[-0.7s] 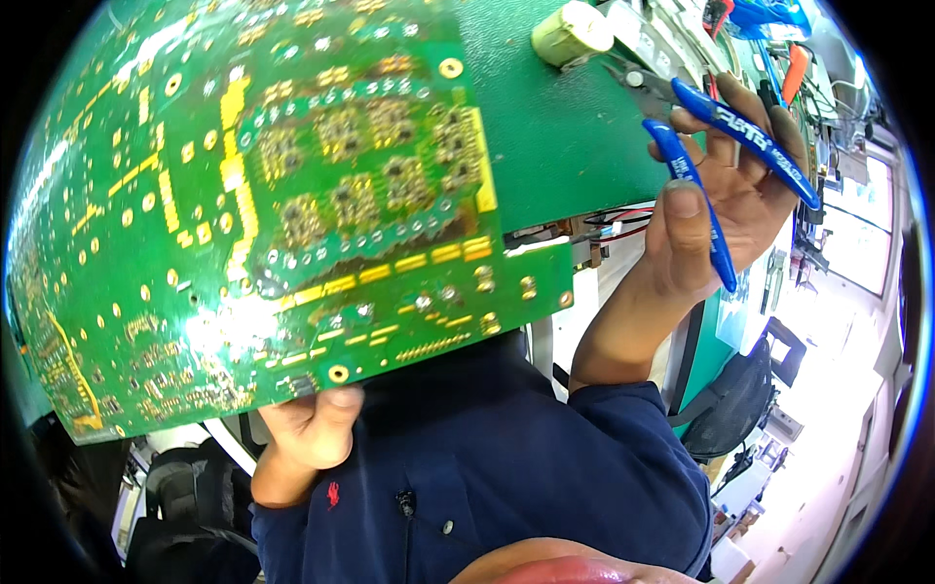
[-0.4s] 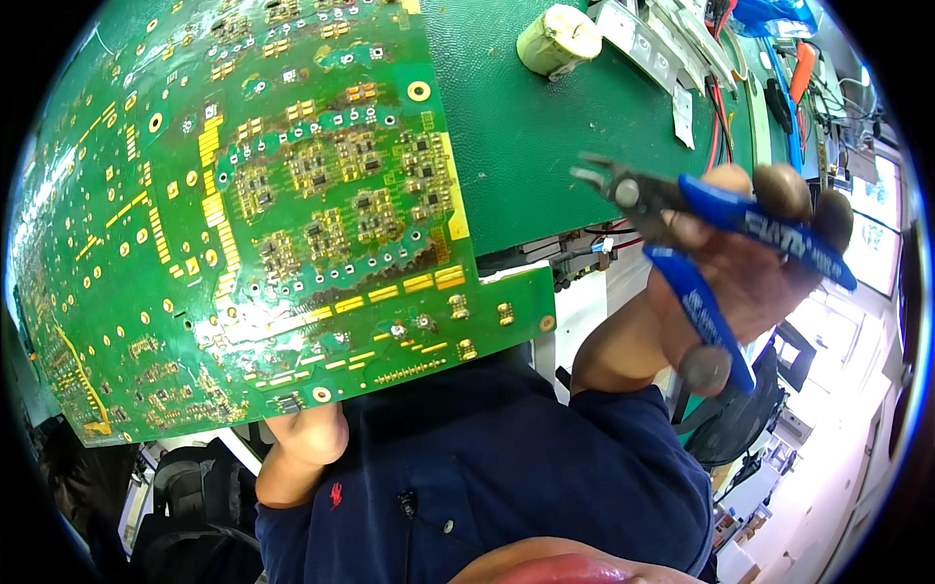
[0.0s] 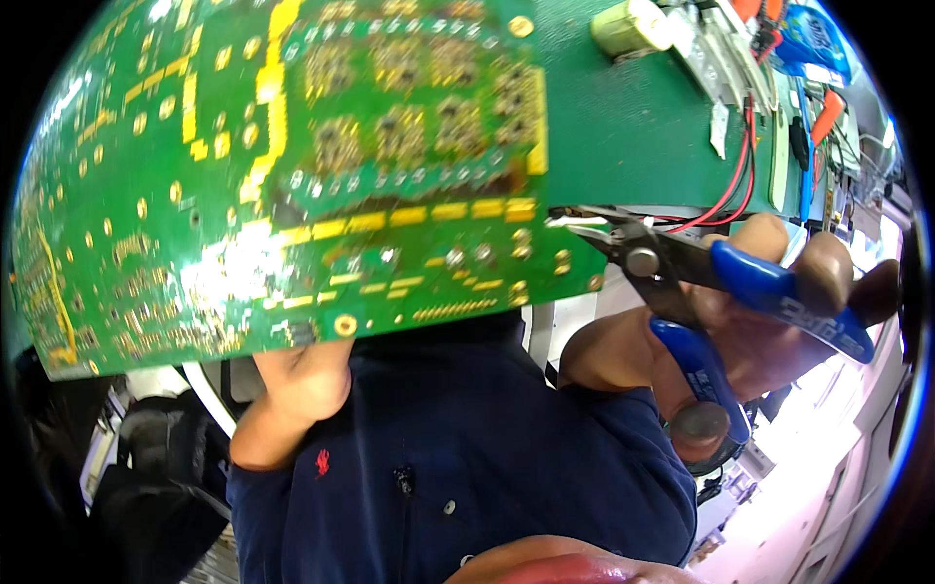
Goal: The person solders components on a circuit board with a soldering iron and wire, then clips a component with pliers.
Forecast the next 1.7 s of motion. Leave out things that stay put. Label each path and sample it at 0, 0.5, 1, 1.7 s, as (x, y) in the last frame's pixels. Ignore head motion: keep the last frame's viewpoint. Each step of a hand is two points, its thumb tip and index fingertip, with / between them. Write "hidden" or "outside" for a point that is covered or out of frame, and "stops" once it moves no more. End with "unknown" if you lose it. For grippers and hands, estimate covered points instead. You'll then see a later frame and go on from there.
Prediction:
large green circuit board: (263, 153) (271, 150) (255, 154) (259, 133)
blue-handled cutting pliers: (698, 295) (701, 145) (633, 131) (624, 91)
left hand: (339, 317)/(317, 252) (314, 313)/(284, 260) (323, 312)/(293, 261) (280, 326)/(265, 266)
right hand: (668, 454)/(847, 288) (679, 202)/(850, 186) (649, 145)/(667, 131) (678, 94)/(691, 54)

